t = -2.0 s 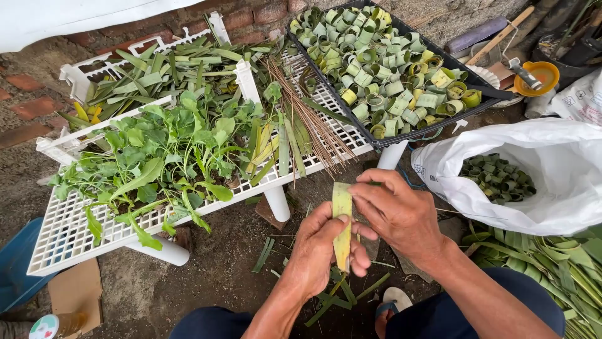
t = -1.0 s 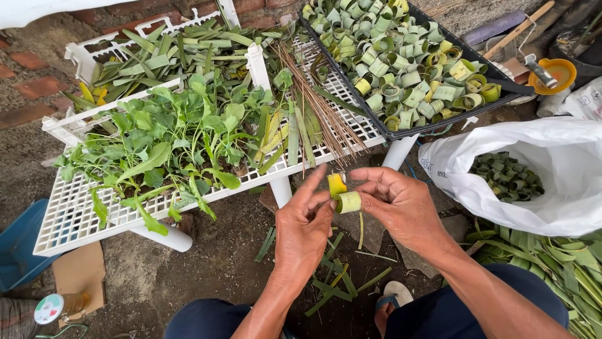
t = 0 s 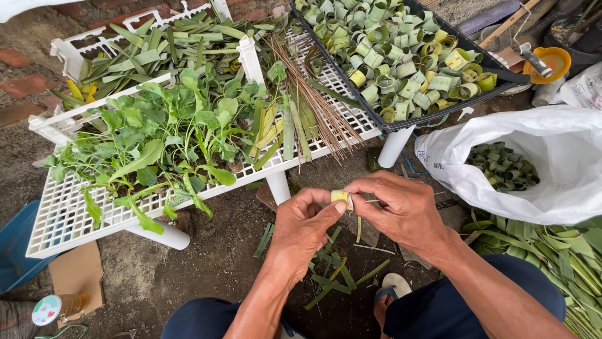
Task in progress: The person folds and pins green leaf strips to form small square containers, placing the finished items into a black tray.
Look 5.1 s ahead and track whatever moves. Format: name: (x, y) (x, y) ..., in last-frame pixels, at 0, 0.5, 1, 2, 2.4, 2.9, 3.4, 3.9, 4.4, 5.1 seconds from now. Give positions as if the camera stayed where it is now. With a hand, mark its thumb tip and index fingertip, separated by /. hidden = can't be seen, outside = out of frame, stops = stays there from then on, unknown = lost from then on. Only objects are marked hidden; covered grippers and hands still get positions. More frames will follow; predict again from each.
yellow leaf strip: (340, 199) (327, 184) (329, 181) (335, 184) (338, 188) (337, 185) (325, 176) (395, 132) (430, 64) (430, 64)
thin brown pinning stick: (373, 201) (450, 223) (452, 226) (446, 179) (442, 180) (439, 185) (434, 178) hidden hidden hidden
left hand: (344, 203)/(339, 205) (323, 188)/(329, 177) (324, 194)/(327, 180) (330, 195)/(336, 188) (332, 196)/(339, 192) (331, 198)/(339, 192) (326, 188)/(331, 182) (326, 185)/(330, 170) (265, 181)/(270, 172) (221, 237)/(227, 230)
right hand: (352, 200)/(349, 189) (351, 186)/(337, 170) (350, 197)/(338, 185) (356, 187)/(343, 187) (353, 184)/(346, 192) (351, 188)/(344, 190) (356, 181)/(343, 176) (410, 146)/(406, 141) (441, 80)/(454, 57) (487, 89)/(489, 61)

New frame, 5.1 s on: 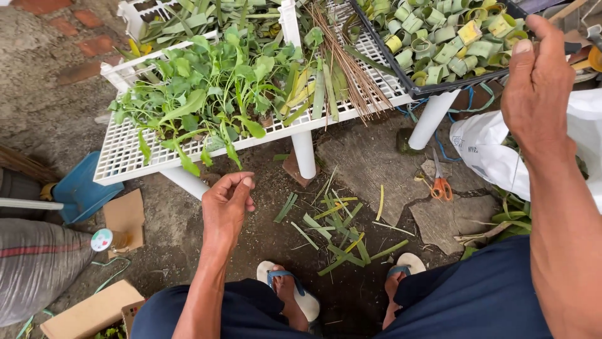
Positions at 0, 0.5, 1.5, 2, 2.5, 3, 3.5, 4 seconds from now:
bunch of green leaf strips: hidden hidden (319, 83) (303, 83) (304, 72) (319, 73) (327, 64) (314, 70)
narrow olive leaf strip: hidden hidden hidden hidden (333, 64) (332, 52) (340, 57) (348, 63)
left hand: (249, 179)/(254, 175) (268, 150)/(274, 158) (320, 100)/(313, 106) (307, 101)/(306, 104) (308, 92)/(296, 81) (320, 50)/(331, 76) (337, 59)/(346, 61) (326, 64)/(331, 64)
right hand: (521, 49)/(528, 21) (474, 64)/(475, 56) (329, 96)/(336, 83) (337, 96)/(346, 83) (349, 86)/(352, 80) (352, 92)/(353, 84) (350, 100)/(346, 92) (365, 111)/(359, 100)

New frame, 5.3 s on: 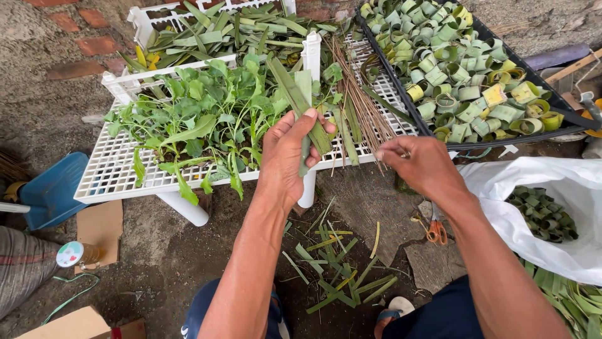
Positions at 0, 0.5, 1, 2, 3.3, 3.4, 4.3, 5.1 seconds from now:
bunch of green leaf strips: (301, 108) (291, 118) (284, 108) (333, 128) (362, 149) (355, 141) (343, 139) (364, 142)
light green leaf strip: (346, 137) (347, 133) (359, 119) (360, 142) (403, 145) (404, 141) (388, 146) (406, 156)
left hand: (313, 112)/(321, 118) (303, 124)/(306, 117) (298, 126)/(306, 121) (364, 145)/(359, 151) (387, 172)/(389, 170) (375, 166)/(379, 167) (372, 157)/(374, 145) (401, 173)/(395, 163)
right hand: (382, 165)/(382, 161) (354, 139)/(359, 136) (379, 141)/(375, 142) (384, 137)/(382, 122) (405, 135)/(405, 124) (402, 137)/(404, 128) (391, 159)/(385, 147) (410, 157)/(400, 146)

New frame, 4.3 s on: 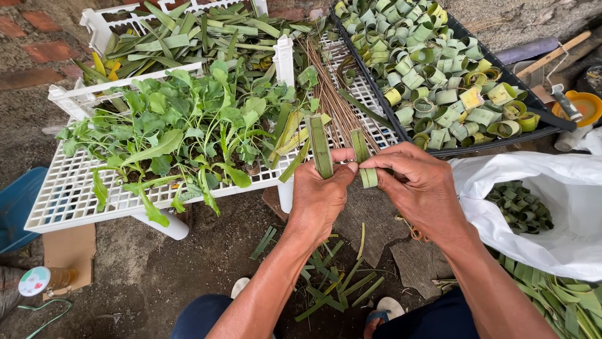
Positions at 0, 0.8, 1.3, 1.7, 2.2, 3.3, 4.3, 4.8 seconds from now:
thin brown pinning stick: hidden hidden hidden (420, 160) hidden (455, 223) (481, 177) hidden
bunch of green leaf strips: (320, 148) (341, 153) (349, 152) (336, 150) (332, 149) (348, 156) (329, 148) (330, 153)
light green leaf strip: (364, 162) (381, 177) (378, 172) (375, 180) (384, 182) hidden (369, 165) (366, 174)
left hand: (351, 166)/(353, 153) (381, 185)/(374, 174) (375, 180)/(376, 174) (377, 188)/(371, 186) (381, 189)/(382, 180) (349, 159)/(358, 170) (358, 178)/(364, 165) (359, 184)/(365, 172)
right hand: (370, 172)/(362, 159) (389, 168)/(378, 158) (384, 170)/(381, 164) (392, 175)/(379, 170) (395, 176)/(379, 176) (368, 175)/(358, 161) (383, 164)/(373, 163) (379, 173)/(368, 172)

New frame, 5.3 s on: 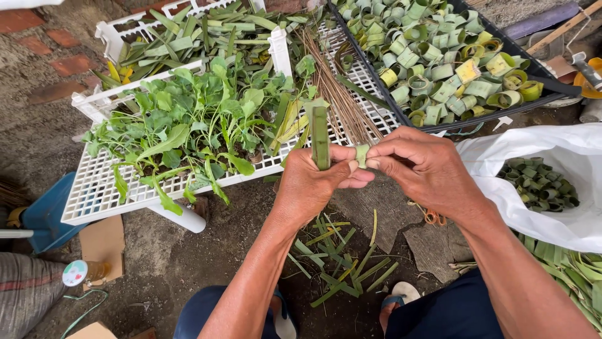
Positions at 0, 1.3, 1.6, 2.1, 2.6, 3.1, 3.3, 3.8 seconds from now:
thin brown pinning stick: hidden hidden hidden hidden (457, 208) (446, 202) (442, 200) (432, 196)
bunch of green leaf strips: (320, 137) (406, 9) (326, 107) (308, 170) (293, 160) (322, 177) (323, 179) (273, 169)
left hand: (356, 169)/(363, 156) (432, 42)/(419, 35) (343, 124)/(345, 104) (322, 176)/(327, 175) (308, 156)/(307, 152) (331, 169)/(346, 175) (329, 172)/(348, 175) (291, 155)/(289, 150)
right hand: (374, 158)/(363, 156) (519, 153)/(508, 136) (528, 144)/(511, 122) (384, 167)/(382, 145) (348, 156)/(343, 138) (337, 132)/(329, 132) (337, 135)/(330, 133) (330, 170)/(326, 149)

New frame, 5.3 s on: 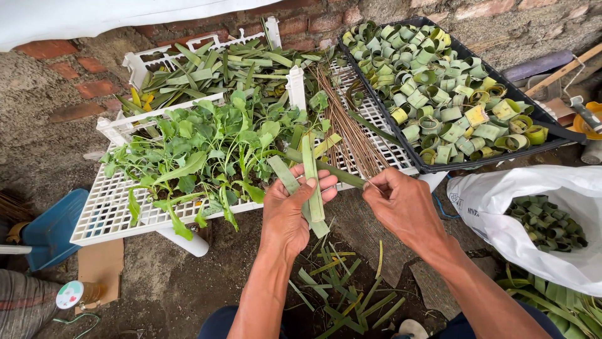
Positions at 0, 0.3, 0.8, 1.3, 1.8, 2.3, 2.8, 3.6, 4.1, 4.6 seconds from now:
thin brown pinning stick: (378, 189) (413, 239) (408, 268) hidden hidden hidden hidden hidden hidden (414, 268)
bunch of green leaf strips: (296, 193) (303, 190) (306, 188) (305, 188) (309, 181) (298, 185) (298, 188) (254, 180) (281, 191) (300, 194)
pale green leaf strip: (311, 179) (315, 174) (315, 172) (314, 171) (312, 161) (323, 170) (326, 165) (278, 160) (306, 174) (329, 191)
left hand: (317, 182)/(311, 168) (323, 178)/(320, 169) (322, 177)/(319, 162) (311, 177)/(311, 160) (326, 172)/(324, 162) (301, 170)/(315, 161) (308, 173)/(317, 169) (280, 165)/(278, 169) (307, 178)/(307, 181) (330, 196)/(327, 202)
right hand: (373, 193)/(371, 196) (378, 184)/(375, 188) (353, 213)/(347, 216) (351, 209)/(346, 209) (341, 217)/(339, 215) (344, 213)/(344, 203) (345, 202)/(342, 190) (358, 219)/(349, 215) (364, 212)/(350, 206) (343, 193)/(334, 181)

